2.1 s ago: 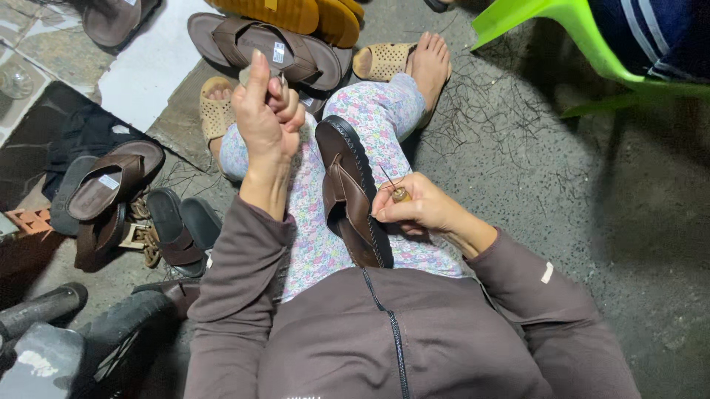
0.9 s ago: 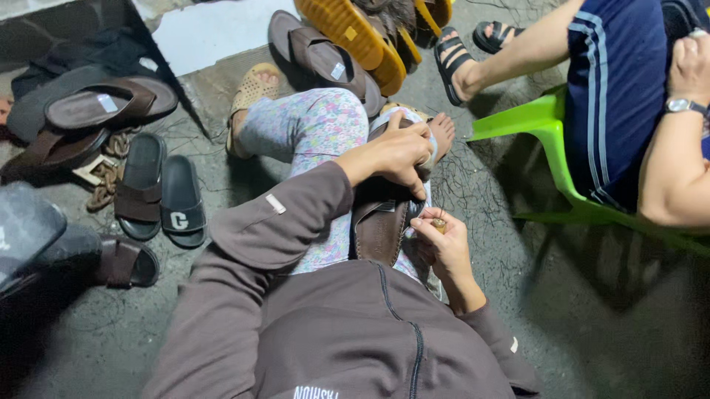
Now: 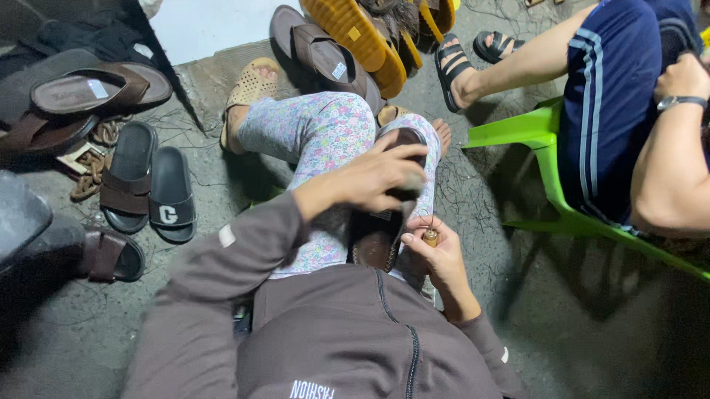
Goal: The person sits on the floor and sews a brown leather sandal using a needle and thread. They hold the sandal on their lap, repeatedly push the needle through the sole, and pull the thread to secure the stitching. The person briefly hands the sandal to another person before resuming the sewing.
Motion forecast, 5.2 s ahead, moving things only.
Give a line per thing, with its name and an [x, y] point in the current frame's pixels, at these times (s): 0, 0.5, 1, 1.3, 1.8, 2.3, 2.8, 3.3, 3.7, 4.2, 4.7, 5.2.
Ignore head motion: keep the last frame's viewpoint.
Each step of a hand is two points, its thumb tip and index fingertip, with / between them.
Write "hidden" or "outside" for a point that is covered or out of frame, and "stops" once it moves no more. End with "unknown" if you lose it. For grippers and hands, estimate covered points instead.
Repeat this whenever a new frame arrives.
dark sewing thread: hidden hidden [397, 210] [396, 209] [369, 198] [343, 187] [343, 188] [341, 186] [340, 183] hidden hidden [371, 216]
left hand: [399, 209]/[420, 191] [377, 204]/[399, 203] [370, 234]/[388, 207] [371, 231]/[387, 206] [382, 215]/[391, 211] [385, 251]/[382, 238] [386, 251]/[378, 242] [379, 224]/[382, 221] [382, 213]/[381, 215] [365, 212]/[368, 216] [405, 200]/[413, 194] [427, 206]/[415, 187]
right hand: [402, 239]/[409, 227] [462, 237]/[460, 211] [417, 236]/[401, 213] [420, 232]/[400, 212] [433, 233]/[408, 211] [425, 225]/[406, 210] [418, 225]/[402, 212] [415, 225]/[407, 217] [412, 226]/[410, 215] [413, 225]/[409, 214] stops

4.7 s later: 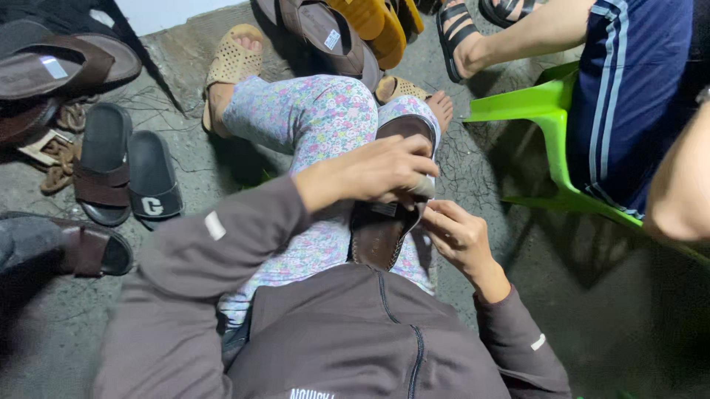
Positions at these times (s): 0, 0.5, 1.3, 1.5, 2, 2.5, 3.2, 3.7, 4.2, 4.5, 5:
brown leather thong sandal: [390, 194] [394, 194] [391, 192] [390, 190] [389, 189] [390, 193] [406, 198] [401, 200] [385, 193] stops
dark sewing thread: hidden [374, 208] hidden hidden hidden hidden hidden [381, 196] [328, 208] [291, 216] [293, 215]
left hand: [412, 196]/[423, 191] [434, 197]/[420, 177] [390, 204]/[395, 196] [390, 195]/[397, 190] [403, 182]/[394, 185] [420, 189]/[421, 175] [427, 179]/[436, 158] [425, 182]/[429, 164] [370, 218]/[362, 212] [376, 233]/[371, 243] [369, 208]/[372, 199]
right hand: [423, 219]/[418, 212] [424, 216]/[420, 209] [433, 224]/[417, 208] [427, 226]/[411, 211] [419, 224]/[404, 205] [422, 215]/[416, 204] [436, 210]/[431, 199] [431, 213]/[428, 201] [422, 219]/[408, 209] [423, 231]/[411, 220] [425, 228]/[409, 219]

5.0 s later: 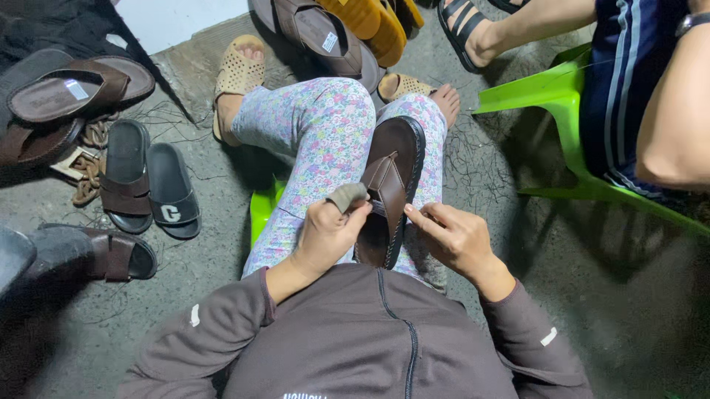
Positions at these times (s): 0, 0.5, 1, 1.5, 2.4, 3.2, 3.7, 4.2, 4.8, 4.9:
wooden-handled sewing awl: hidden hidden hidden hidden hidden [448, 222] [434, 213] [424, 211] [451, 205] [462, 202]
dark sewing thread: [293, 214] [304, 209] [424, 218] [420, 221] [411, 215] [409, 187] [405, 180] [399, 180] hidden hidden
left hand: [366, 205]/[368, 195] [380, 225]/[377, 221] [372, 214]/[375, 207] [320, 206]/[317, 205] [345, 242]/[339, 249] [338, 105]/[345, 142] [389, 43]/[387, 83] [357, 5]/[358, 45] [437, 179]/[437, 148] [449, 172]/[439, 145]
right hand: [426, 223]/[408, 214] [424, 224]/[405, 211] [477, 247]/[456, 224] [439, 241]/[430, 230] [425, 234]/[416, 224] [429, 214]/[432, 203] [408, 218]/[412, 218] [400, 214]/[404, 213] [422, 198]/[435, 174] [434, 195]/[443, 171]

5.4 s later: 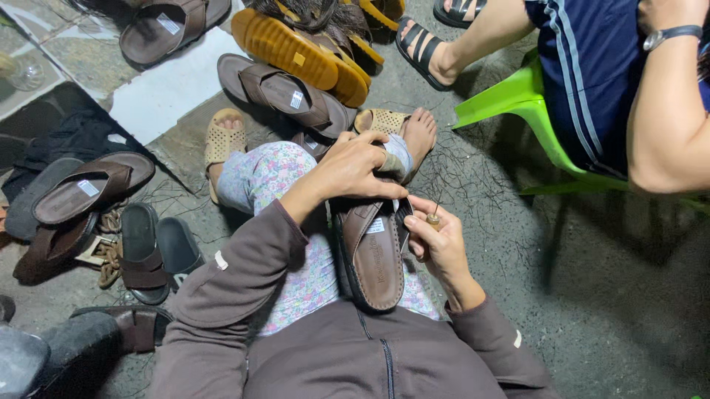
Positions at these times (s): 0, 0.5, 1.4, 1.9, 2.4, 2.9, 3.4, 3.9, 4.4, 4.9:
brown leather thong sandal: [371, 226] [369, 230] [404, 181] [396, 159] [406, 94] [445, 83] [455, 78] [470, 79] [467, 86] [476, 91]
wooden-handled sewing awl: [434, 219] [433, 221] [477, 211] [495, 141] [450, 167] [415, 188] stops
left hand: [400, 194]/[382, 176] [401, 198]/[383, 179] [404, 148]/[373, 129] [400, 127]/[389, 127] [398, 67]/[390, 76] [434, 59]/[420, 70] [449, 55]/[448, 60] [466, 51]/[457, 65] [461, 64]/[450, 76] [461, 71]/[444, 80]
right hand: [409, 219]/[408, 199] [408, 222]/[409, 200] [454, 203]/[463, 190] [479, 127]/[479, 123] [434, 179]/[430, 170] [401, 184]/[406, 177] stops

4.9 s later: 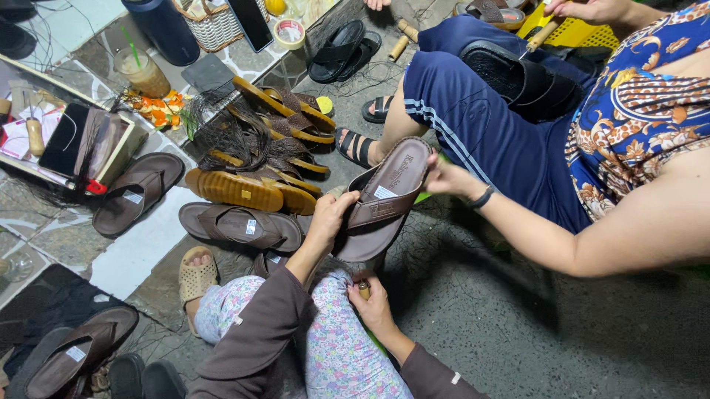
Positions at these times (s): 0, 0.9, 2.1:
brown leather thong sandal: [382, 201] [281, 341] [287, 377]
wooden-handled sewing awl: [364, 289] [373, 307] hidden
left hand: [357, 193]/[343, 205] [287, 350]/[288, 346] outside
right hand: [350, 288]/[353, 280] [352, 307]/[353, 300] [311, 383]/[309, 361]

